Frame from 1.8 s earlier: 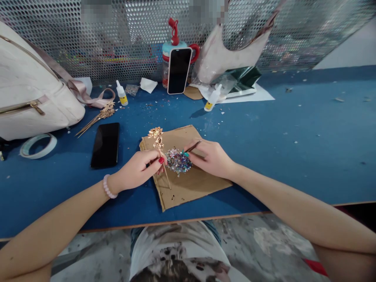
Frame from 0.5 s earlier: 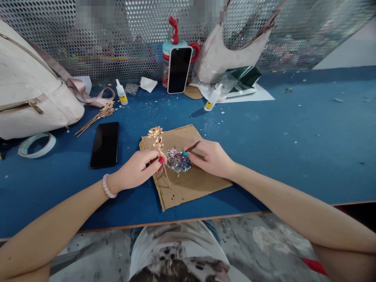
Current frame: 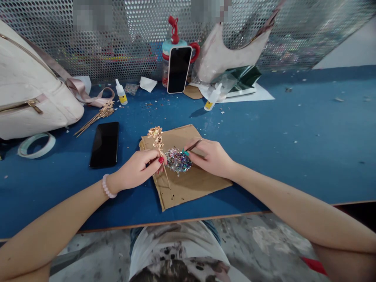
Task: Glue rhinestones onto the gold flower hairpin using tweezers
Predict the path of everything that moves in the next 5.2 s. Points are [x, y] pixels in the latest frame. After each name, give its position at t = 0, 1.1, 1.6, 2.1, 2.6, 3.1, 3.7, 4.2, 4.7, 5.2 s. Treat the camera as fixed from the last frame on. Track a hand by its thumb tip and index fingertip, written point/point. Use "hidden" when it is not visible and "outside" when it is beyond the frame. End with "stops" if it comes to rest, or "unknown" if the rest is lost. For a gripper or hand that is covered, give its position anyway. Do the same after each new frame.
gold flower hairpin: [160, 149] [160, 149] [160, 149] [159, 149] [160, 149] [159, 148] [161, 155] [164, 163] [165, 161] [155, 148]
metal tweezers: [190, 148] [190, 148] [191, 148] [192, 149] [193, 149] [196, 138] [195, 148] [190, 166] [189, 158] [177, 148]
brown cardboard sheet: [184, 168] [184, 168] [184, 168] [184, 168] [184, 168] [184, 168] [188, 173] [191, 181] [172, 169] [172, 169]
left hand: [162, 159]/[162, 170] [161, 159]/[162, 169] [162, 159]/[162, 169] [162, 159]/[162, 169] [163, 161]/[163, 168] [164, 161]/[164, 170] [166, 170]/[163, 181] [169, 180]/[165, 190] [168, 178]/[163, 185] [159, 162]/[154, 171]
right hand: [189, 152]/[186, 155] [188, 152]/[185, 155] [189, 152]/[186, 155] [192, 153]/[188, 156] [192, 154]/[188, 156] [192, 144]/[189, 143] [191, 156]/[188, 156] [189, 171]/[184, 174] [187, 164]/[182, 165] [176, 154]/[173, 155]

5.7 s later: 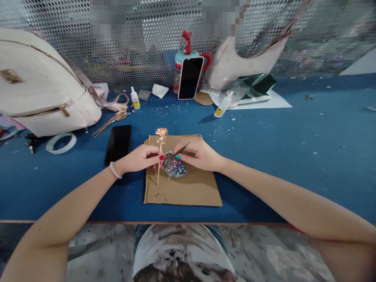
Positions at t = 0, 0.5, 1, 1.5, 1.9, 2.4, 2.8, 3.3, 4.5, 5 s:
metal tweezers: [181, 150] [181, 152] [181, 151] [193, 130] [187, 138] [189, 136] [188, 136] [186, 137] [191, 133] [191, 133]
right hand: [179, 155]/[174, 156] [178, 156]/[173, 159] [179, 156]/[174, 160] [186, 137]/[186, 137] [188, 142]/[187, 147] [189, 139]/[186, 142] [189, 140]/[185, 142] [188, 139]/[185, 144] [186, 137]/[186, 139] [186, 137]/[186, 139]

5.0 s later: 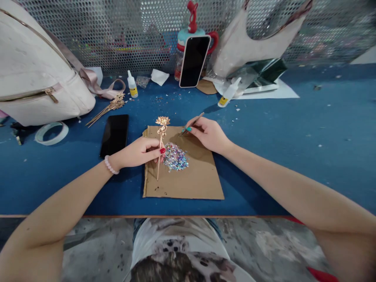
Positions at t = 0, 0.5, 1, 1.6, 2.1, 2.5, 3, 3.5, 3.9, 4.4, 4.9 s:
metal tweezers: [193, 123] [193, 122] [197, 119] [193, 125] [191, 126] [191, 126] [188, 127] [187, 127] [196, 119] [219, 138] [215, 140]
right hand: [187, 128]/[187, 129] [187, 127]/[187, 128] [191, 125]/[189, 126] [192, 129]/[186, 131] [192, 130]/[188, 135] [191, 129]/[186, 132] [190, 129]/[185, 135] [188, 130]/[183, 134] [191, 125]/[189, 125] [215, 145]/[209, 144] [214, 147]/[208, 148]

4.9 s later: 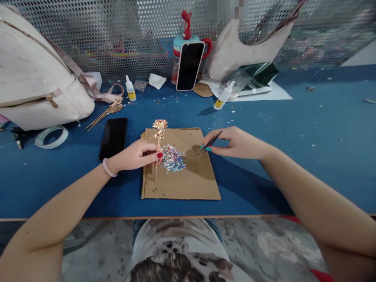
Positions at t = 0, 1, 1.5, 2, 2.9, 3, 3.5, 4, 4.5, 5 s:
metal tweezers: [211, 142] [210, 147] [203, 145] [194, 154] [216, 139] [217, 141] [223, 146] [224, 148] [223, 148] [202, 148]
left hand: [162, 156]/[158, 165] [157, 145]/[165, 148] [156, 145]/[165, 133] [157, 144]/[165, 133] [159, 146]/[167, 135] stops
right hand: [209, 149]/[205, 150] [206, 152]/[200, 153] [201, 149]/[198, 148] [188, 158]/[186, 158] [209, 146]/[206, 146] [214, 146]/[211, 145] [217, 155]/[216, 152] [218, 155]/[219, 155] [218, 154]/[218, 155] [194, 155]/[196, 153]

